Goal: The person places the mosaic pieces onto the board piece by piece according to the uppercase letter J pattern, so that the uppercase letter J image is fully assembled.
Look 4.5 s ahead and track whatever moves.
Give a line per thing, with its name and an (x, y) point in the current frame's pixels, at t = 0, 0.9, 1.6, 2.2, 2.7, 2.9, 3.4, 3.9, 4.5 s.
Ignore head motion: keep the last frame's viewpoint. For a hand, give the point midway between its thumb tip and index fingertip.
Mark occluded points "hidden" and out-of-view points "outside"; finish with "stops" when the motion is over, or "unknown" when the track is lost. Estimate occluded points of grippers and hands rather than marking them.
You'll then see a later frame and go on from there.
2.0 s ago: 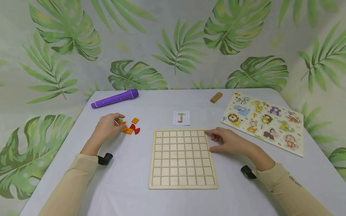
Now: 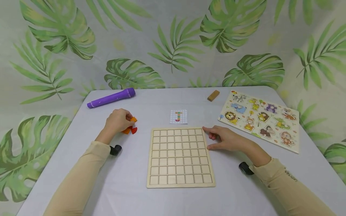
orange square mosaic tile: (133, 120) (150, 128) (163, 136) (169, 139) stops
left hand: (136, 121) (153, 129) (166, 137) (171, 140) (173, 139) (173, 139) (172, 139) (163, 136) (146, 126)

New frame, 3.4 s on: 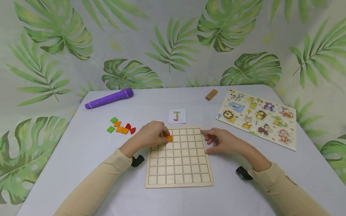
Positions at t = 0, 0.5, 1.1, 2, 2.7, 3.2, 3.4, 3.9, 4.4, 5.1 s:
green square mosaic tile: (114, 120) (114, 120) (114, 120) (114, 120) (114, 120) (113, 120) (113, 119) (132, 116) (158, 124) (171, 133)
left hand: (171, 139) (162, 135) (144, 126) (117, 119) (117, 120) (117, 121) (117, 121) (134, 117) (160, 125) (174, 135)

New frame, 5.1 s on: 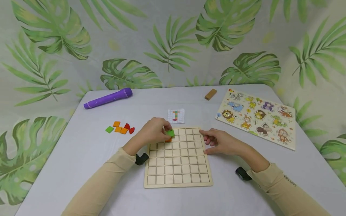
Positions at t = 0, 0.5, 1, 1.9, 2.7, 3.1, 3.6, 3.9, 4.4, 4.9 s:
green square mosaic tile: (170, 133) (175, 137) stops
left hand: (173, 135) (177, 138) (177, 138) (176, 138) (148, 124) (131, 117) (121, 119) (119, 121) stops

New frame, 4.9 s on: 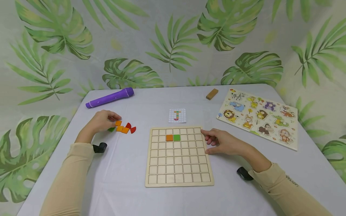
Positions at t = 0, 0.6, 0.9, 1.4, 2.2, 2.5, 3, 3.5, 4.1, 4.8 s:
orange square mosaic tile: (118, 123) (118, 123) (119, 121) (119, 121) (129, 117) (144, 119) (166, 128) (177, 135) (183, 136) (184, 137)
left hand: (122, 122) (122, 122) (122, 121) (123, 122) (133, 118) (147, 120) (168, 130) (180, 136) (186, 138) (187, 138)

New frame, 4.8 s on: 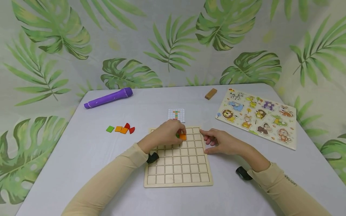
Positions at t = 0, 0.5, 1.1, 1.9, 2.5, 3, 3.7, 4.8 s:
orange square mosaic tile: (118, 129) (118, 129) (118, 129) (118, 129) (118, 129) (118, 129) (118, 129) (135, 128)
left hand: (186, 138) (186, 138) (170, 130) (126, 124) (122, 128) (122, 129) (122, 129) (138, 129)

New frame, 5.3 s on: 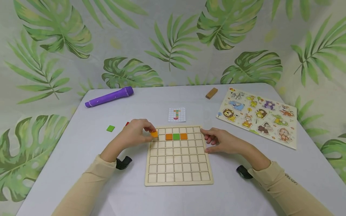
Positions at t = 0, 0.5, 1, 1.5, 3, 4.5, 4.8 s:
orange square mosaic tile: (155, 134) (170, 142) (176, 143) stops
left hand: (156, 135) (172, 143) (178, 143) (179, 144) (143, 125) (114, 130) (116, 130)

